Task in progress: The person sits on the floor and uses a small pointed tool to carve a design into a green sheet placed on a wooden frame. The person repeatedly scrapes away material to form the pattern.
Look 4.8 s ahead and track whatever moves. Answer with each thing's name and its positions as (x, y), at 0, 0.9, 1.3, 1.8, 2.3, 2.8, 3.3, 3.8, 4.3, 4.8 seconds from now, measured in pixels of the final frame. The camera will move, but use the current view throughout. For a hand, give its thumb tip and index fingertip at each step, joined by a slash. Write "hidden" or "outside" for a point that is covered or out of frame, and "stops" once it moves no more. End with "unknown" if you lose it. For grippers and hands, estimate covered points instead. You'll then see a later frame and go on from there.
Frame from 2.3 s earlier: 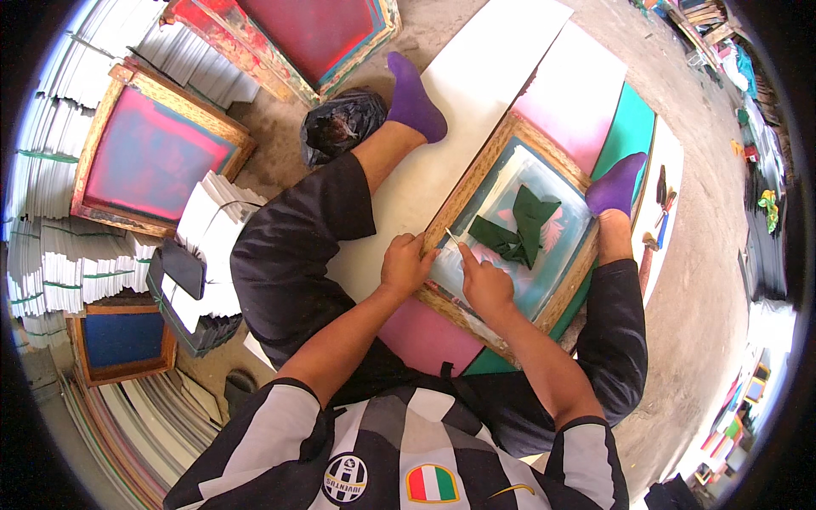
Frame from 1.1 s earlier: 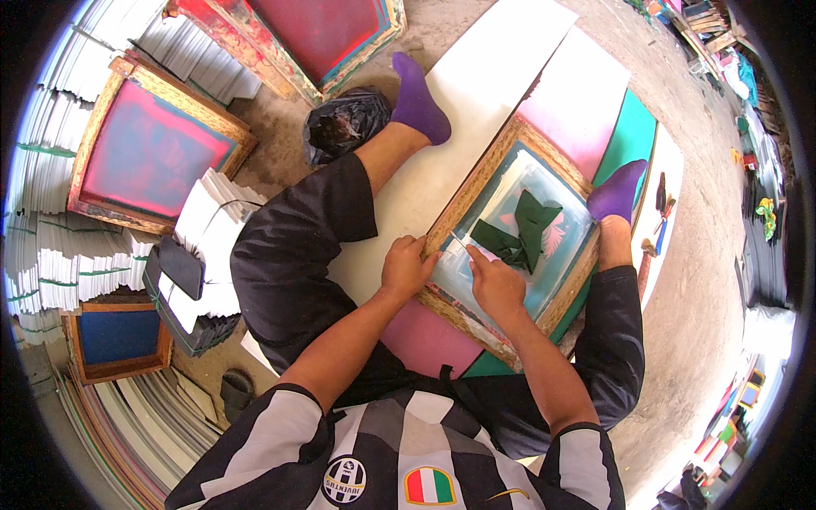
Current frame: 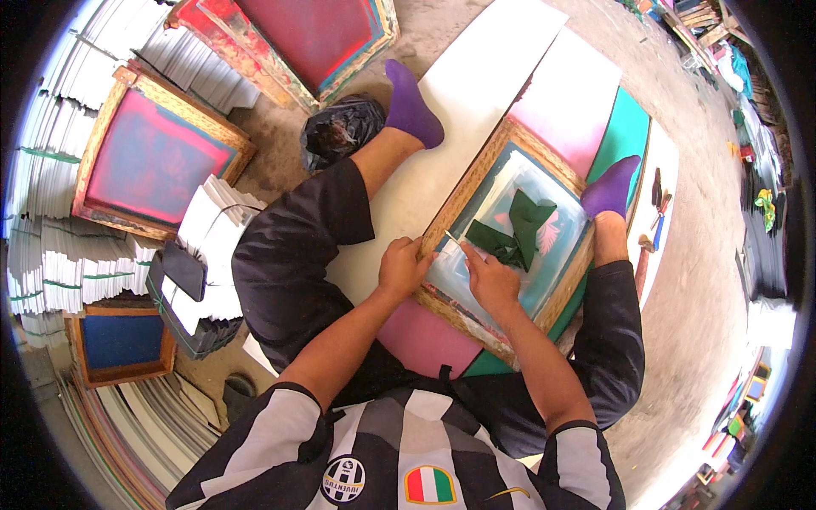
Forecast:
small red-handled screwdriver: (462, 245) (465, 245) (463, 248) (465, 249) (465, 248) (467, 249) (457, 254) (454, 255) (453, 259) (452, 252)
right hand: (470, 268)/(469, 249) (471, 264)/(468, 245) (467, 266)/(462, 242) (466, 260)/(462, 243) (466, 260)/(463, 249) (470, 258)/(464, 249) (462, 272)/(459, 254) (459, 279)/(456, 254) (454, 272)/(454, 253) (455, 270)/(455, 253)

